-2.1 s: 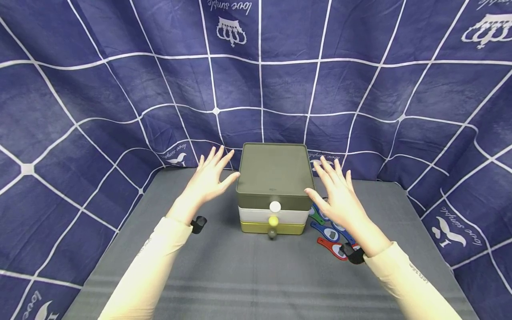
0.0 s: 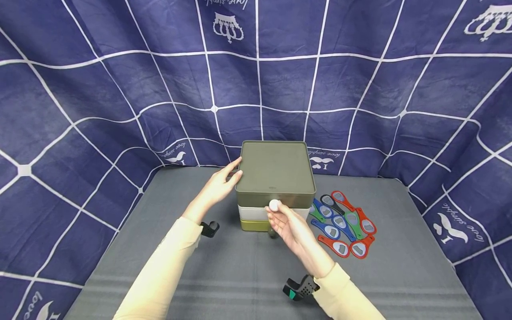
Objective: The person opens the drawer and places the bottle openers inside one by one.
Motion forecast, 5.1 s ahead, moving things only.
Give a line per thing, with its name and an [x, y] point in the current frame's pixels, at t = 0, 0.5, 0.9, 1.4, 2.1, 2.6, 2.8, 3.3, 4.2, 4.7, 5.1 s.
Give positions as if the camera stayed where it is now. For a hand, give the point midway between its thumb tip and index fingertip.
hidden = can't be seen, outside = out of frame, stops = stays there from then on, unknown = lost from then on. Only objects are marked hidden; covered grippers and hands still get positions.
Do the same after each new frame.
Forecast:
olive green drawer with white knob: [275, 200] [275, 209] [275, 218] [275, 222] stops
red bottle opener: [335, 245] [335, 245] [335, 245] [335, 245] [335, 245] [335, 245] [335, 245] [334, 243] [338, 240] [340, 205] [301, 208]
right hand: [271, 206] [272, 220] [274, 238] [273, 245] [283, 258] [335, 244] [340, 244] [336, 251] [338, 240] [340, 202] [300, 206]

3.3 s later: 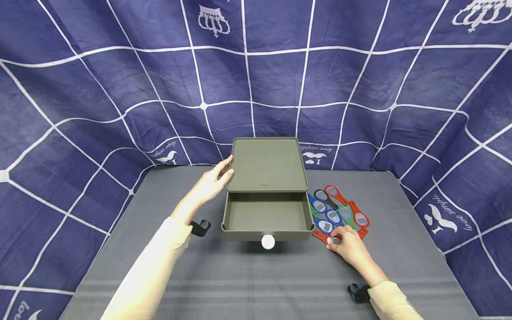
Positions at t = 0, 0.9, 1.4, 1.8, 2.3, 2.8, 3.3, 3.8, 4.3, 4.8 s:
red bottle opener: [327, 239] [331, 236] [332, 201] [293, 206] [271, 222] stops
right hand: [330, 246] [332, 235] [332, 198] [292, 203] [268, 222] [268, 225] [284, 202] [327, 202] [340, 217] [341, 226]

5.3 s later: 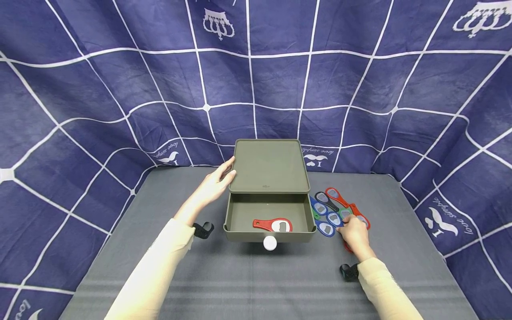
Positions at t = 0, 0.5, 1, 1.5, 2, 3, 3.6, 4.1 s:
blue bottle opener: [338, 223] [339, 221] [339, 200] [320, 184] [282, 198] [267, 215] stops
right hand: [342, 230] [343, 231] [343, 207] [325, 191] [287, 204] [270, 219] [276, 210] [317, 192]

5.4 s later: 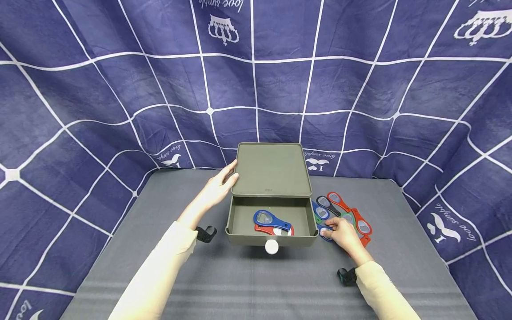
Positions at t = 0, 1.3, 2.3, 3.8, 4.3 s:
blue bottle opener: [324, 232] [329, 226] [312, 194] [279, 223] [280, 222]
right hand: [323, 233] [331, 225] [312, 190] [277, 220] [280, 216]

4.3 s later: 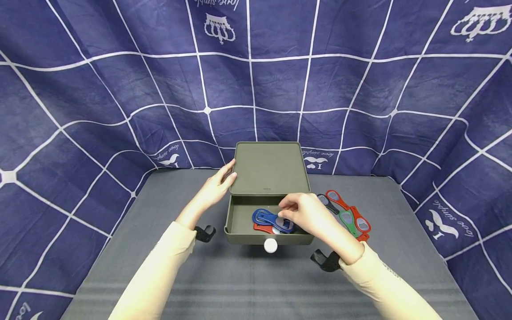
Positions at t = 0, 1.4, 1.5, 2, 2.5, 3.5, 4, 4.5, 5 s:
olive green drawer with white knob: [270, 225] [270, 225] [270, 225] [270, 225] [269, 222] [270, 204] stops
right hand: [278, 214] [266, 265] [265, 262] [265, 254] [263, 248] [265, 211] [266, 209] [265, 228] [265, 223]

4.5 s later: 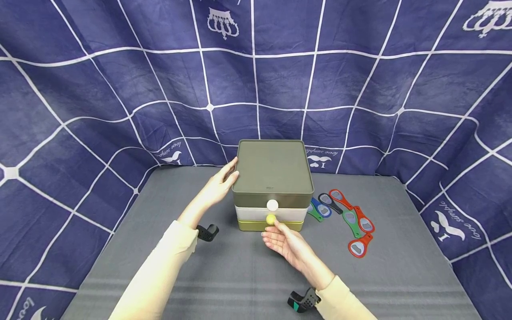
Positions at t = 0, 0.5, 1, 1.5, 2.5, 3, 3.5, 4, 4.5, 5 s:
white drawer with yellow knob: [271, 214] [271, 215] [271, 218] [272, 229] [272, 235] stops
right hand: [267, 228] [268, 222] [267, 228] [266, 247] [267, 261] [299, 263] [347, 230] [355, 223] [356, 226] [352, 229]

